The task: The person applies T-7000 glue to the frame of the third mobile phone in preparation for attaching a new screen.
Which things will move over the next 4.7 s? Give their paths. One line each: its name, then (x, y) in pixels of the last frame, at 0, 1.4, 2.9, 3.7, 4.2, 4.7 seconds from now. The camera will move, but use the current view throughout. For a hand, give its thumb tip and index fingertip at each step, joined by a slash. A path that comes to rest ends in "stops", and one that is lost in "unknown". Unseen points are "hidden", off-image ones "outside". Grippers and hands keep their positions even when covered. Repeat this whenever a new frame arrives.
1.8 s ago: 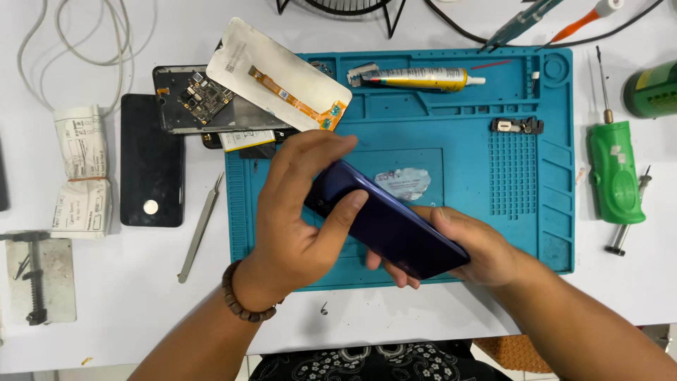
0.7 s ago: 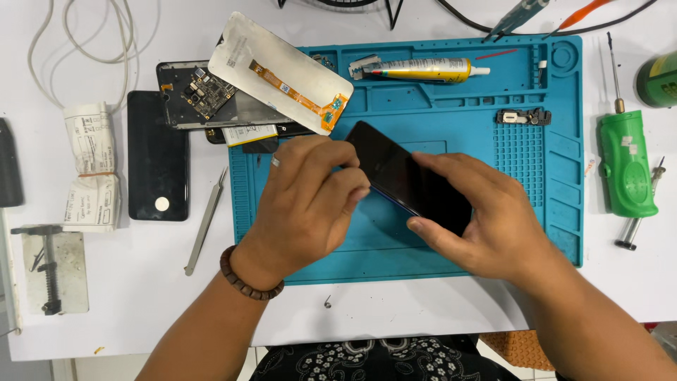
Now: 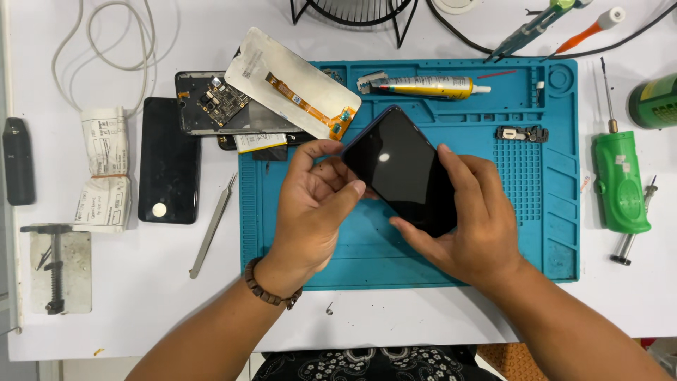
blue smartphone: (402, 171) (404, 168) (439, 179) (420, 170) (408, 220) (379, 206)
small SIM card tray: hidden (365, 176) (385, 145) (377, 144) stops
left hand: (361, 190)/(344, 157) (362, 180)/(361, 185) (385, 149)/(371, 151) (367, 176)/(348, 163) (396, 207)/(431, 193) (339, 168)/(416, 173)
right hand: (395, 223)/(448, 155) (394, 218)/(449, 154) (444, 219)/(440, 154) (482, 204)/(452, 160) (475, 208)/(460, 160) (440, 244)/(441, 224)

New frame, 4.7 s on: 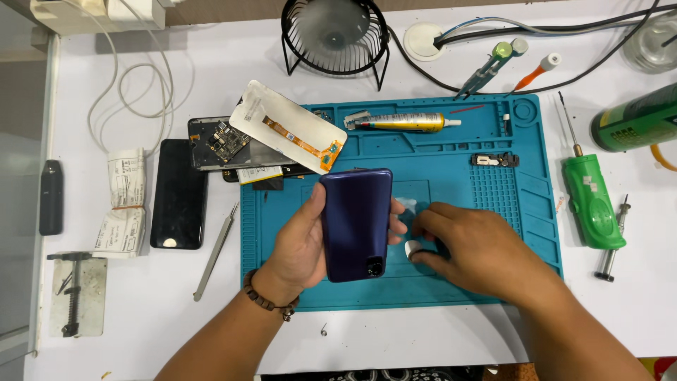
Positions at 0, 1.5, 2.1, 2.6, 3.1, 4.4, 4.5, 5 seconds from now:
blue smartphone: (357, 224) (364, 245) (363, 243) (363, 251) (358, 250) (370, 258) (370, 260) (365, 252)
silvery triangular pry pick: (413, 249) (410, 216) (402, 217) (406, 221) hidden hidden hidden hidden
left hand: (321, 193)/(389, 195) (335, 233)/(405, 215) (341, 240)/(392, 215) (340, 245)/(400, 221) (323, 242)/(401, 214) (339, 252)/(410, 237) (339, 253)/(413, 242) (329, 244)/(401, 217)
right hand: (424, 263)/(424, 244) (421, 231)/(422, 229) (410, 233)/(415, 235) (414, 235)/(413, 232) (414, 233)/(417, 221) (421, 250)/(418, 249) (421, 257)/(418, 252) (429, 243)/(412, 238)

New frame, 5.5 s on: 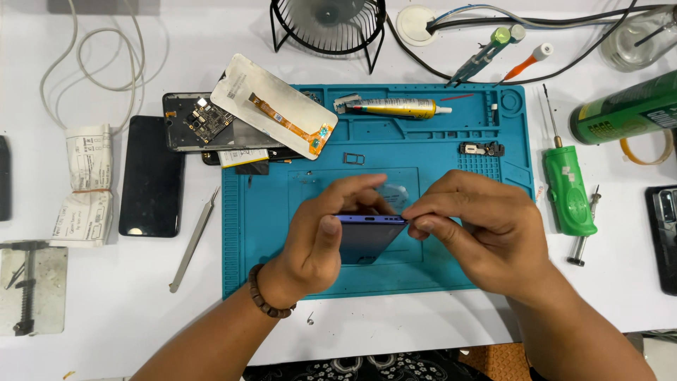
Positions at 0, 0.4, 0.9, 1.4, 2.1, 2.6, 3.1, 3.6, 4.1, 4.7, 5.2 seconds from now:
blue smartphone: (369, 236) (378, 220) (381, 228) (383, 235) (380, 245) (372, 243) (374, 243) (375, 245) (377, 249) (379, 250) (375, 254)
left hand: (334, 225)/(384, 186) (385, 234)/(382, 236) (379, 239)/(394, 239) (380, 246)/(396, 249) (374, 254)/(393, 262) (385, 257)/(390, 263) (365, 264)/(388, 254) (361, 264)/(390, 256) (373, 265)/(393, 261) (379, 273)/(393, 264) (381, 270)/(393, 265)
right hand: (421, 225)/(406, 220) (418, 229)/(411, 208) (419, 233)/(411, 227) (422, 243)/(412, 240) (416, 257)/(407, 251) (413, 252)/(406, 249) (415, 245)/(406, 244) (415, 252)/(403, 243) (420, 252)/(406, 250) (423, 253)/(408, 255) (420, 262)/(411, 260)

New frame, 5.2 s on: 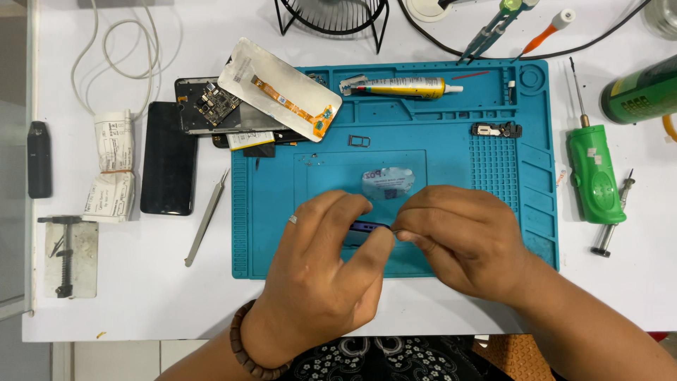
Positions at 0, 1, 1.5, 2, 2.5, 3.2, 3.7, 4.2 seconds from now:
blue smartphone: (363, 230) (361, 236) (363, 237) (367, 241) stops
thin translucent printed plastic sheet: (388, 182) (388, 182) (388, 182) (380, 190) (425, 209) (402, 241) (410, 249) (429, 230)
left hand: (369, 246)/(379, 241) (351, 255)/(379, 247) (353, 259)/(380, 251) (358, 260)/(382, 252) (356, 260)/(381, 253) (366, 258)/(380, 255) (360, 260)/(381, 257) (359, 260)/(379, 257)
right hand: (409, 238)/(402, 237) (446, 213)/(437, 214) (394, 207)/(395, 157) (381, 219)/(380, 179) (411, 211)/(403, 212) (407, 248)/(404, 242) (411, 253)/(401, 246) (422, 248)/(449, 228)

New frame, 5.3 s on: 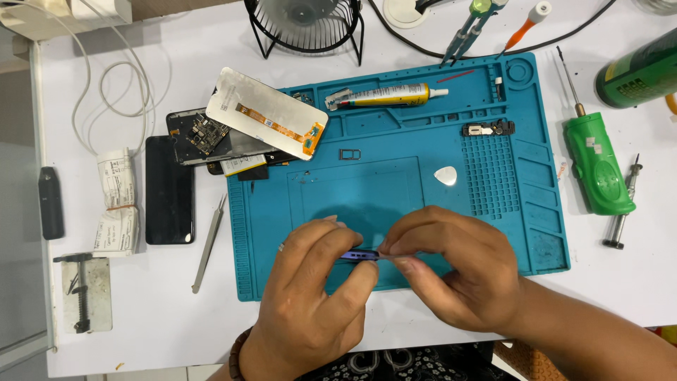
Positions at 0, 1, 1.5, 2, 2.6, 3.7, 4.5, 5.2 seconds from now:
blue smartphone: (358, 256) (357, 268) (357, 268) (356, 268) (357, 269) (353, 269) (337, 251) (362, 323)
thin translucent printed plastic sheet: (389, 255) (409, 269) (407, 277) (393, 276) (387, 287) (389, 287) (382, 253) (390, 261)
left hand: (342, 279)/(367, 274) (349, 293)/(368, 286) (347, 291)/(363, 286) (346, 293)/(361, 285) (347, 296)/(364, 287) (350, 278)/(361, 285) (363, 267)/(347, 233) (376, 303)/(361, 274)
right hand: (402, 261)/(399, 257) (407, 274)/(404, 268) (400, 280)/(402, 272) (403, 278)/(391, 271) (394, 298)/(389, 284) (394, 295)/(379, 276) (391, 261)/(383, 253) (392, 267)/(394, 274)

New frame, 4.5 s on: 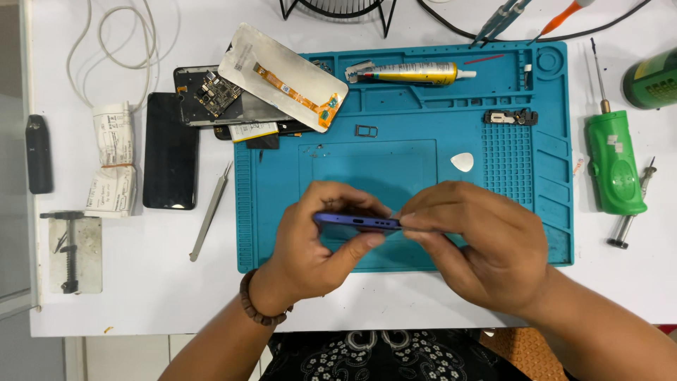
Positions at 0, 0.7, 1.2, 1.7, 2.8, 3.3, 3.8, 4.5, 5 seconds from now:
blue smartphone: (355, 225) (369, 301) (370, 308) (371, 308) (368, 255) (362, 229) stops
thin translucent printed plastic sheet: (407, 230) (405, 241) (414, 249) (413, 248) (427, 176) (413, 153) (409, 157) (412, 156) (412, 152)
green spray can: (652, 80) (652, 80) (652, 80) (652, 80) (652, 80) (579, 156) (521, 216) hidden hidden
left hand: (382, 244)/(367, 207) (386, 282)/(370, 253) (386, 286)/(369, 264) (388, 284)/(371, 266) (376, 218)/(372, 200) (367, 191)/(366, 180) (364, 198)/(362, 182) (364, 198)/(360, 182) (363, 192)/(358, 179)
right hand: (417, 238)/(408, 229) (408, 246)/(407, 255) (401, 259)/(405, 266) (400, 259)/(402, 266) outside unknown

